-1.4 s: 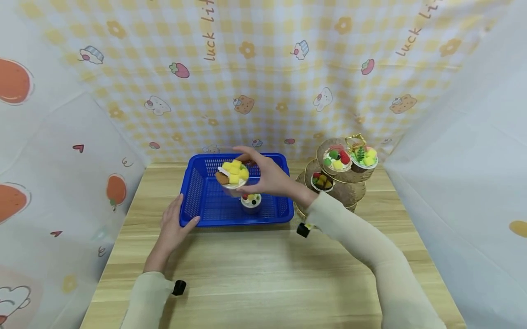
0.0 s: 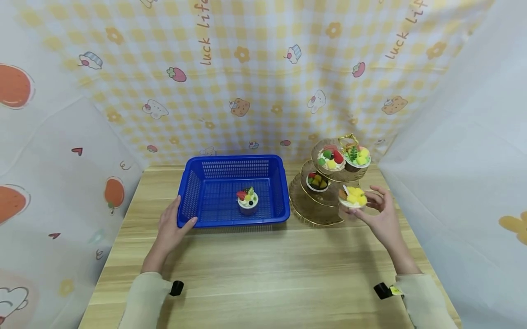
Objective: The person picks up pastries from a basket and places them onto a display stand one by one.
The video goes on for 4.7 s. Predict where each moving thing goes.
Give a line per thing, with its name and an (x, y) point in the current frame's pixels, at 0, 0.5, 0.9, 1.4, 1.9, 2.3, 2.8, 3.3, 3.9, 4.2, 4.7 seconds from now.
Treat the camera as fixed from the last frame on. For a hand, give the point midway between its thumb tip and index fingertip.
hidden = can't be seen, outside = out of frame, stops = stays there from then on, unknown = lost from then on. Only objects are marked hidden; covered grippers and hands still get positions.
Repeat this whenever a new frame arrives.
cupcake with yellow mango topping: (352, 199) (352, 190) (348, 187) stops
right hand: (360, 198) (358, 187) (354, 181) (352, 181) (353, 181) (363, 191) (343, 211) (287, 206) (254, 197) (247, 194) (242, 193)

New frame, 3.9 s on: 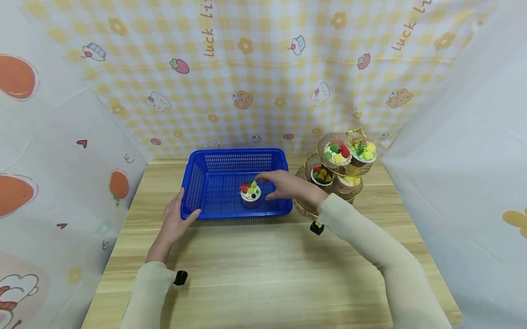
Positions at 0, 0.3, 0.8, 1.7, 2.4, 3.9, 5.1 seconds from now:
white cream cupcake with strawberry, kiwi and blueberry: (250, 194) (250, 194) (250, 194) (249, 195) (248, 196) (293, 207) (315, 209)
right hand: (257, 191) (250, 188) (245, 187) (241, 193) (238, 194) (301, 201) (322, 210)

